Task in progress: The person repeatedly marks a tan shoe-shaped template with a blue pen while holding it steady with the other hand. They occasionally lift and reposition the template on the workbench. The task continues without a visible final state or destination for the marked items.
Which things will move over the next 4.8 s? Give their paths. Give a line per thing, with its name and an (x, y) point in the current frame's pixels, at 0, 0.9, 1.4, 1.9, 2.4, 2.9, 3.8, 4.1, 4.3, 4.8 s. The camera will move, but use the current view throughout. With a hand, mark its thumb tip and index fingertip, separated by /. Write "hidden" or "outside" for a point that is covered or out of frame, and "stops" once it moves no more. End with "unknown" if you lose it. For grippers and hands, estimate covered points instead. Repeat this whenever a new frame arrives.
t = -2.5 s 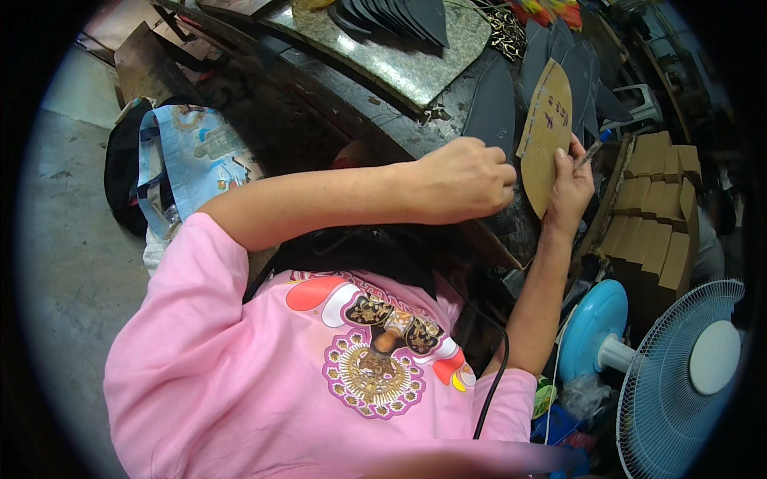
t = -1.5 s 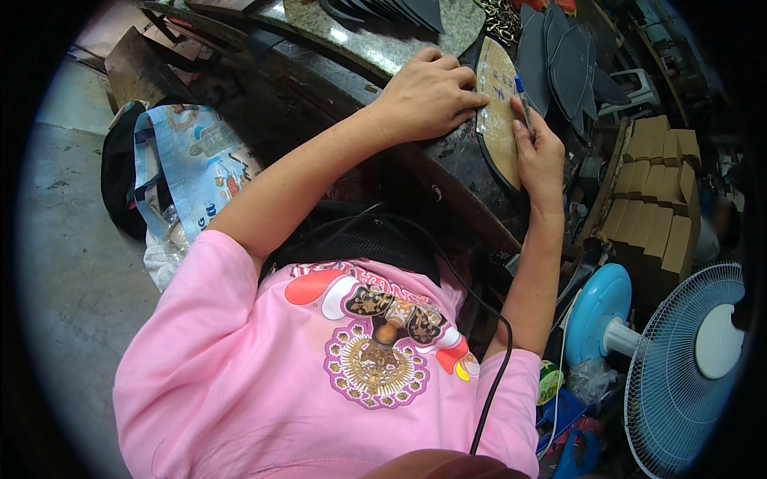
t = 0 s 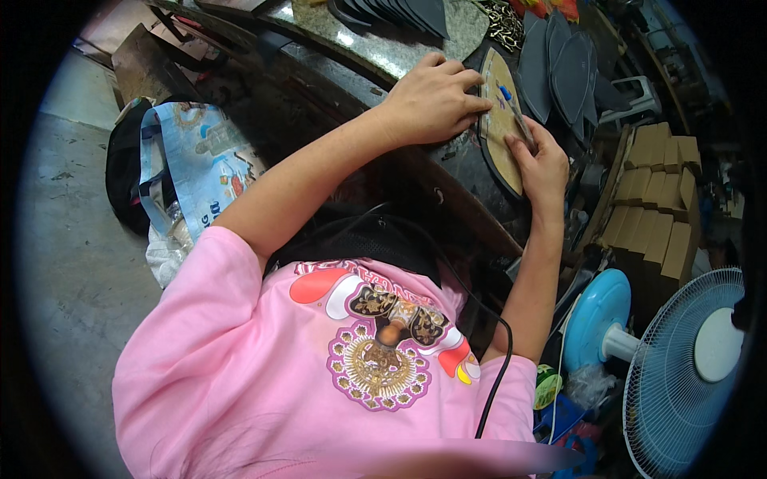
tan shoe-shaped template: (502, 120) (505, 117) (500, 100) (499, 101) (496, 97) (497, 98) (504, 128) (505, 126) stops
blue pen: (518, 116) (573, 126) (530, 114) (535, 104) (529, 90) (527, 86) (524, 56) (525, 47) (519, 45) (545, 50)
left hand: (467, 117)/(488, 103) (480, 128)/(484, 103) (479, 131)/(482, 102) (478, 129)/(485, 80) (477, 130)/(485, 81) (478, 128)/(485, 78) (478, 134)/(487, 94) (478, 134)/(485, 100) stops
right hand: (509, 134)/(521, 118) (554, 118)/(544, 127) (497, 117)/(501, 113) (505, 104)/(504, 101) (501, 95)/(500, 94) (506, 86)/(502, 90) (499, 55)/(497, 56) (505, 44)/(500, 46) (501, 45)/(499, 45) (531, 37)/(524, 40)

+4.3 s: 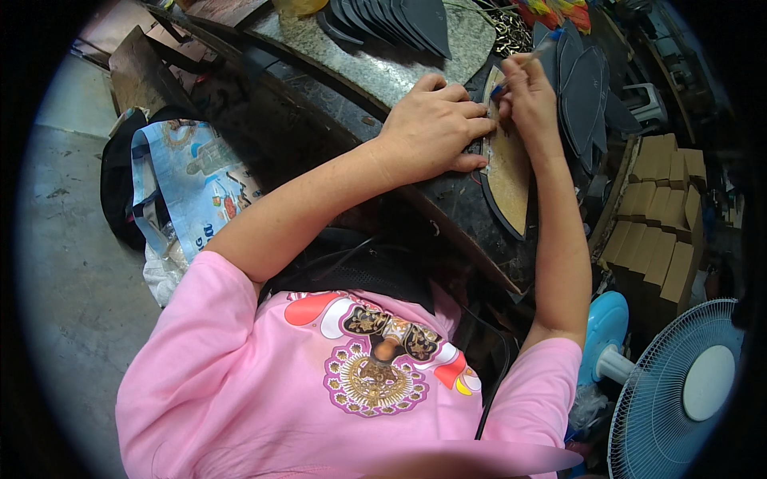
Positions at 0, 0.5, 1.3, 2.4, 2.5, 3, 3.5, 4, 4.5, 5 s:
tan shoe-shaped template: (507, 152) (506, 147) (508, 145) (615, 94) (594, 99) (500, 122) (497, 115) (496, 116) (498, 116) (502, 115)
blue pen: (527, 62) (554, 67) (557, 118) (647, 138) (630, 137) (524, 146) (518, 139) (522, 137) (524, 139) (531, 145)
left hand: (481, 159)/(485, 125) (478, 161)/(482, 126) (478, 157)/(486, 121) (483, 163)/(500, 105) (484, 161)/(500, 107) (322, 174)/(338, 163) (352, 180)/(355, 166) (376, 188)/(381, 175) (378, 203)/(382, 178) (374, 203)/(378, 175)
right hand: (507, 62)/(505, 61) (540, 53)/(532, 54) (568, 112)/(550, 111) (622, 113)/(613, 123) (602, 119)/(595, 129) (517, 142)/(529, 126) (512, 137)/(524, 122) (515, 136)/(524, 120) (519, 140)/(526, 121) (521, 141)/(531, 128)

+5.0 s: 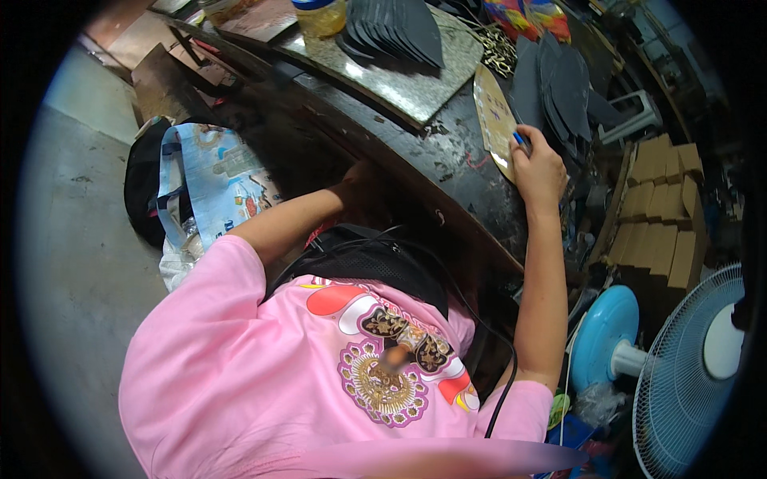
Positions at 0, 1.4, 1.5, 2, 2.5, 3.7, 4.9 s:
tan shoe-shaped template: (495, 120) (525, 120) (527, 118) (529, 121) (510, 146) stops
blue pen: (523, 144) (544, 145) (546, 146) (561, 153) (526, 188) stops
dark grey shoe piece: hidden (484, 107) (484, 103) (494, 157) (492, 191) stops
left hand: (384, 214)/(388, 189) (488, 205)/(490, 199) (487, 186)/(499, 179) (472, 140)/(486, 121) (496, 147)/(492, 107) (491, 145)/(494, 108) (494, 150)/(500, 113)
right hand: (513, 141)/(521, 129) (535, 148)/(544, 127) (538, 149)/(547, 127) (544, 144)/(543, 129) (509, 180)/(519, 163) (510, 185)/(515, 163) (509, 189)/(514, 167)

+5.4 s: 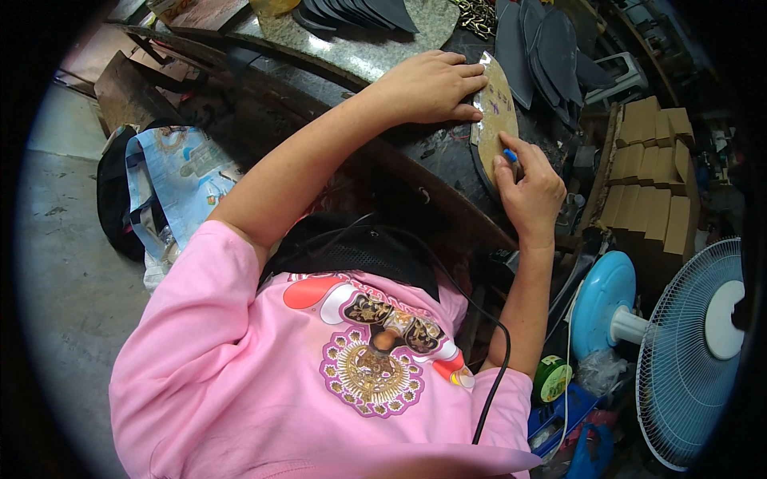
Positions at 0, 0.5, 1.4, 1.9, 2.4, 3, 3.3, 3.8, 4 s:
blue pen: (513, 162) (514, 161) (532, 143) (527, 136) (532, 147) (535, 143) (524, 135) (543, 135) (528, 130)
left hand: (478, 117)/(483, 76) (479, 123)/(493, 95) (482, 133)/(493, 95) stops
right hand: (499, 158)/(503, 136) (499, 157)/(503, 136) (517, 134)/(520, 133) (512, 127)/(519, 129) (510, 136)/(521, 139) (518, 133)/(520, 133) (507, 126)/(512, 127) (521, 122)/(526, 124) (506, 120)/(515, 120)

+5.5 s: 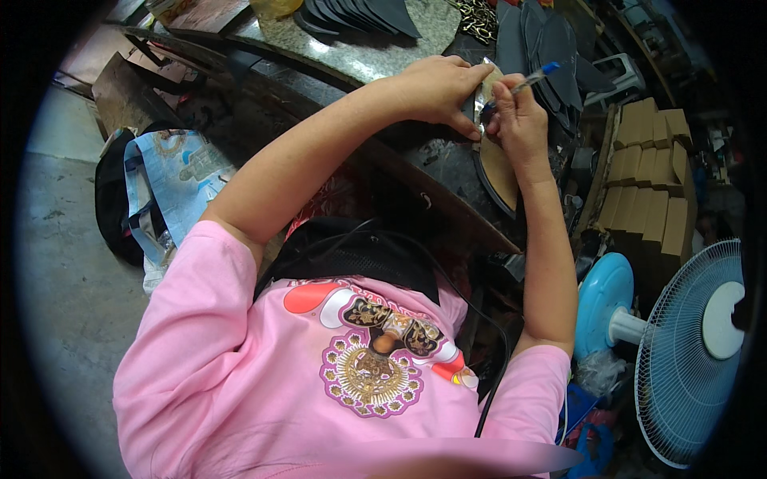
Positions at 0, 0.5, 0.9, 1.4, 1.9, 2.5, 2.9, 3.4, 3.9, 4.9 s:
tan shoe-shaped template: (493, 146) (497, 143) (498, 137) (498, 135) (497, 137) (493, 142) (498, 134) (500, 116) (595, 62) (528, 103)
blue pen: (521, 86) (521, 68) (530, 65) (540, 71) (537, 58) (495, 39) (565, 74) (528, 110) (630, 77) (558, 117)
dark grey shoe piece: (482, 177) (482, 177) (482, 177) (482, 177) (482, 177) (482, 177) (482, 177) (499, 185) (513, 68) (513, 68)
left hand: (471, 133)/(492, 65) (469, 135)/(487, 65) (472, 138)/(483, 69) (474, 137)/(482, 70) (473, 138)/(483, 76) (472, 136)/(479, 80) (473, 135)/(480, 73) (477, 131)/(498, 51) (475, 119)/(483, 83) (474, 134)/(485, 129)
right hand: (495, 83)/(491, 87) (503, 66)/(497, 69) (516, 56)/(508, 59) (519, 54)/(511, 59) (517, 44)/(513, 48) (481, 40)/(490, 38) (554, 62)/(538, 64) (513, 123)/(523, 123) (604, 75)/(597, 79) (544, 120)/(544, 110)

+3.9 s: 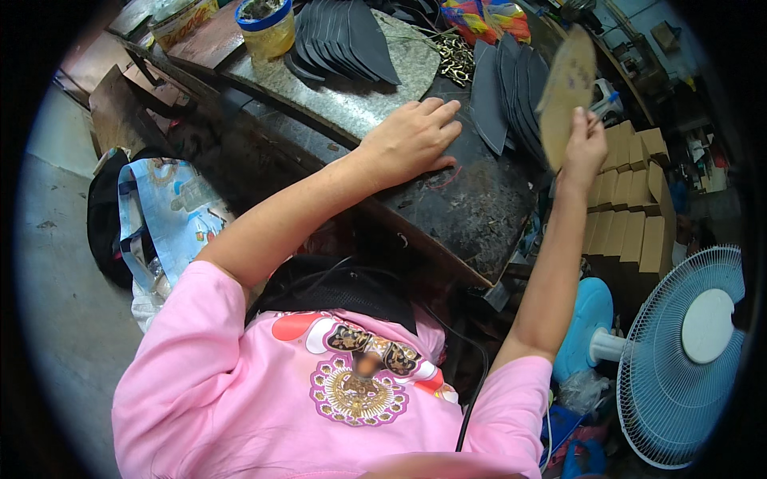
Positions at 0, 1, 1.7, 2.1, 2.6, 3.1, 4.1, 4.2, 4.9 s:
tan shoe-shaped template: (567, 96) (501, 141) (509, 136) (458, 169) stops
blue pen: (600, 108) (530, 153) (549, 151) (467, 172) stops
dark grey shoe piece: hidden (425, 99) (459, 174) (443, 207) stops
left hand: (449, 161)/(457, 125) (447, 176)/(457, 171) (432, 152)/(436, 124) (440, 143)/(450, 97) (443, 159)/(449, 102) (440, 157)/(449, 105) (441, 163)/(442, 122) stops
right hand: (575, 108)/(568, 113) (516, 157)/(516, 147) (517, 157)/(530, 133) (472, 185)/(470, 162) (463, 183)/(472, 166) stops

